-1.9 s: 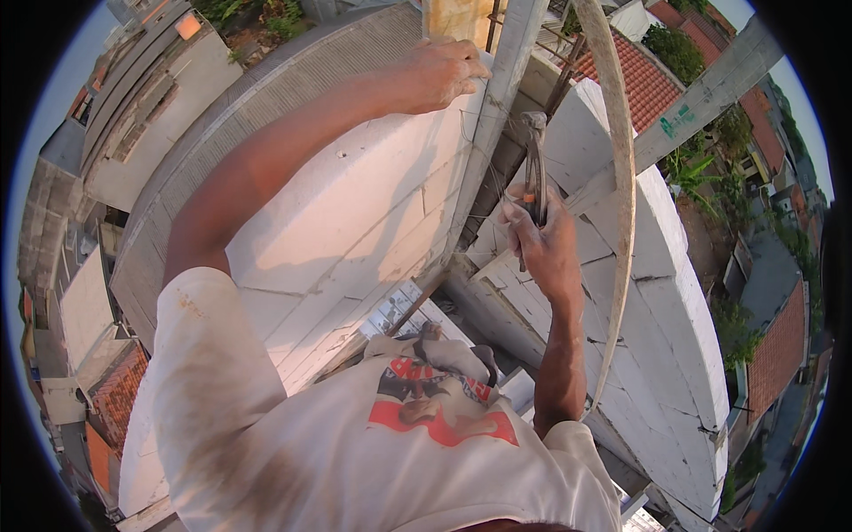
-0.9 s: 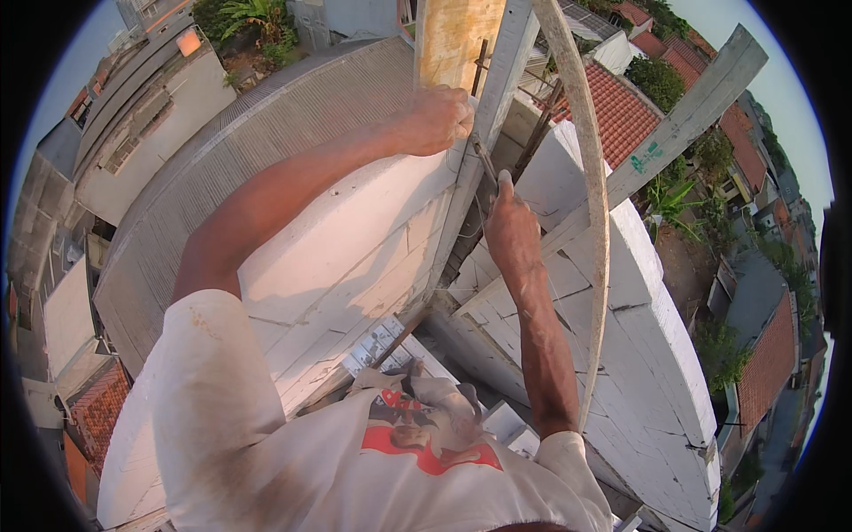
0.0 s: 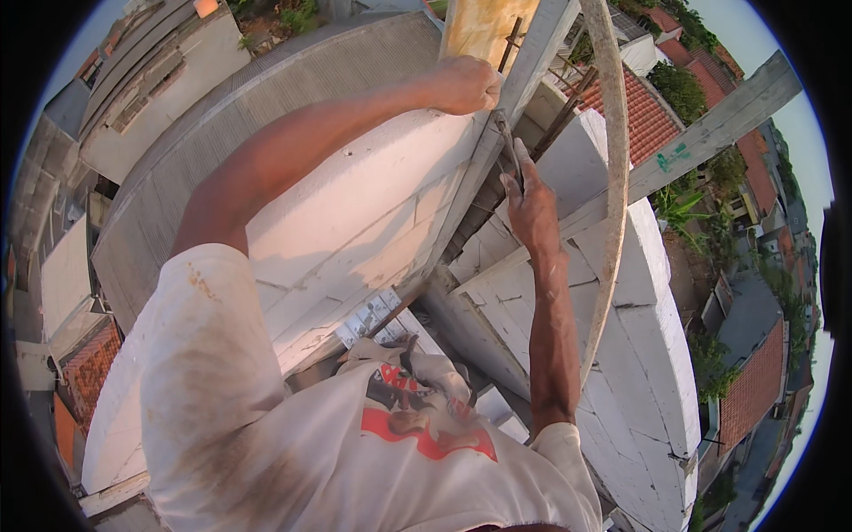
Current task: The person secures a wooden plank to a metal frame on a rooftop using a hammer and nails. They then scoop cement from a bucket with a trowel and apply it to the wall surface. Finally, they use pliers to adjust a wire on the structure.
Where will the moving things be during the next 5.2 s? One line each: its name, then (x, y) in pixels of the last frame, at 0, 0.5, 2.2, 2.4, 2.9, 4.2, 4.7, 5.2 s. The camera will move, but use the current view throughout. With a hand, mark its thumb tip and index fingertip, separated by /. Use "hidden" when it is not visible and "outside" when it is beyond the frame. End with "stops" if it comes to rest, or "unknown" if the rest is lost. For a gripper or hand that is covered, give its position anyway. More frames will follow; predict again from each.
metal pincer pliers: (510, 148) (511, 147) (499, 319) (502, 319) (538, 342) (643, 256) (508, 340) (460, 401)
left hand: (488, 99)/(486, 100) (488, 101)/(481, 99) (524, 89)/(514, 58) (517, 90)/(507, 60) (514, 84)/(504, 63) (502, 68)/(501, 66) (512, 70)/(495, 54) unknown
right hand: (505, 179)/(518, 144) (508, 185)/(532, 167) (489, 333)/(483, 329) (491, 335)/(487, 329) (518, 351)/(520, 351) (598, 269)/(616, 275) (496, 354)/(496, 351) (454, 408)/(454, 407)

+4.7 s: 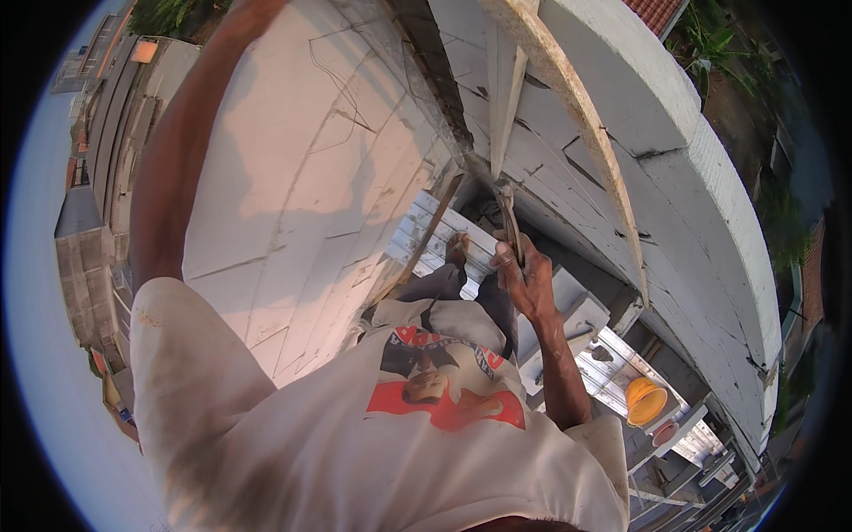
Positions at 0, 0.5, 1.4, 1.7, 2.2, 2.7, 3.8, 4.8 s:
metal pincer pliers: (511, 229) (513, 297) (532, 294) (538, 282) (534, 276) (536, 283) (527, 283) (523, 264)
thin looped tie wire: (341, 85) (341, 85) (341, 85) (340, 80) (339, 74) (354, 61) (424, 111) (424, 111)
right hand: (498, 251)/(502, 245) (508, 307)/(508, 305) (529, 313)/(533, 312) (531, 290)/(531, 285) (530, 287)/(530, 283) (530, 289)/(529, 287) (517, 295)/(523, 284) (525, 278)/(523, 270)

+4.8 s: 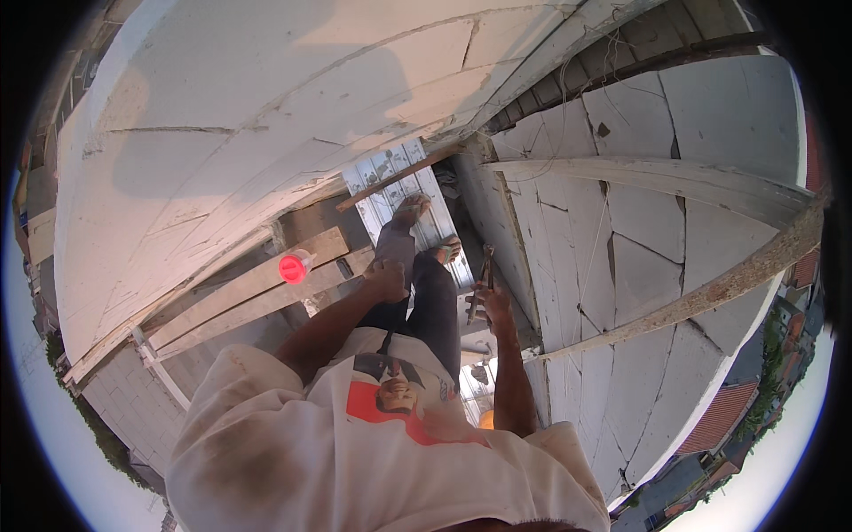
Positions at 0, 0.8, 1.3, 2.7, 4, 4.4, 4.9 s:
metal pincer pliers: (483, 277) (487, 183) (489, 122) (478, 111) (491, 154) (478, 191) (469, 307)
left hand: (407, 294)/(398, 262) (408, 276)/(399, 255) (398, 278)/(394, 250) (396, 276)/(392, 251) (398, 275)/(395, 250) (399, 274)/(395, 250) (506, 121)/(520, 114)
right hand: (478, 292)/(478, 281) (479, 196)/(482, 181) (483, 142)/(493, 122) (460, 118)/(461, 134) (471, 167)/(469, 174) (472, 199)/(470, 196) (456, 317)/(459, 313)

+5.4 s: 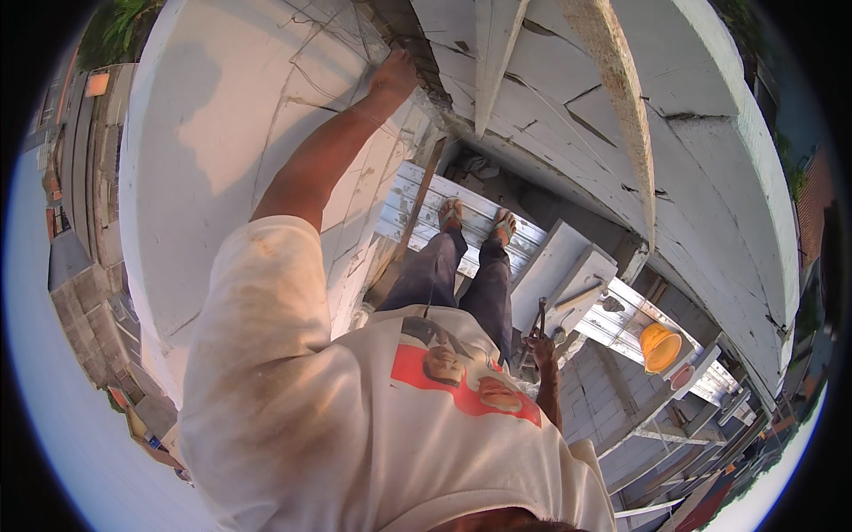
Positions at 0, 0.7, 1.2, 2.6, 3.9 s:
metal pincer pliers: (539, 327) (531, 314) (510, 349) (593, 323) (593, 323)
left hand: (398, 80)/(403, 69) (389, 90)/(395, 73) (399, 197)/(409, 176) (477, 250)/(480, 228) (603, 286)/(597, 279)
right hand: (527, 338)/(528, 332) (519, 326)/(519, 321) (492, 349)/(486, 349) (514, 306)/(516, 301) (592, 356)/(584, 364)

